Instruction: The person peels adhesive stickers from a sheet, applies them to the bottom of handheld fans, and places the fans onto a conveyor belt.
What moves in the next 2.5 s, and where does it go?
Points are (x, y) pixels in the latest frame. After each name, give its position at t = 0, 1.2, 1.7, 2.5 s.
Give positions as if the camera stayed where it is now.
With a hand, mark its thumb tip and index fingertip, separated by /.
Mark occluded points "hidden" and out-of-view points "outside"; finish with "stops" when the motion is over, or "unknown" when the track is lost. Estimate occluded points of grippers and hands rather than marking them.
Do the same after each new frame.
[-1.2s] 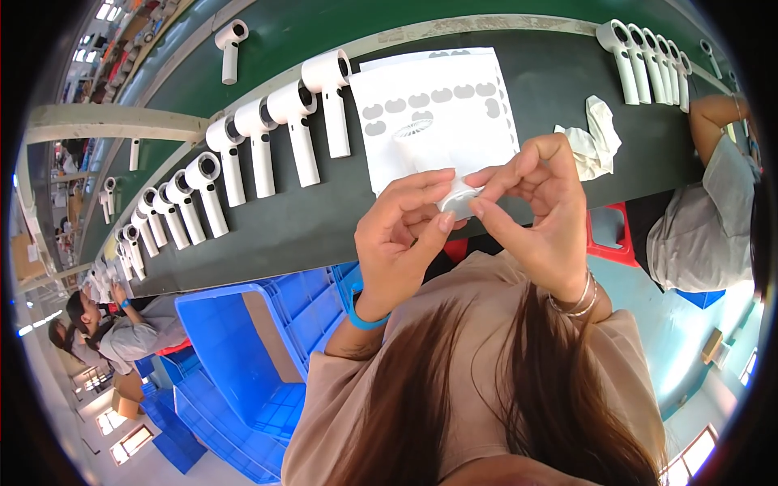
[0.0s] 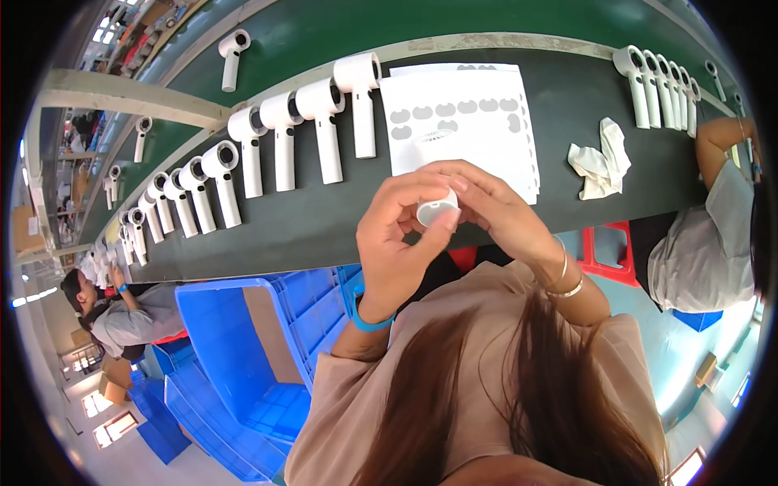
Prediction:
white handheld fan: (436, 176) outside stops
left hand: (450, 214)/(443, 193) (429, 181)/(425, 157) (453, 169)/(427, 118) (446, 167)/(419, 118)
right hand: (457, 173)/(423, 173) (465, 83)/(461, 70) (456, 128)/(459, 123) (637, 108)/(649, 89)

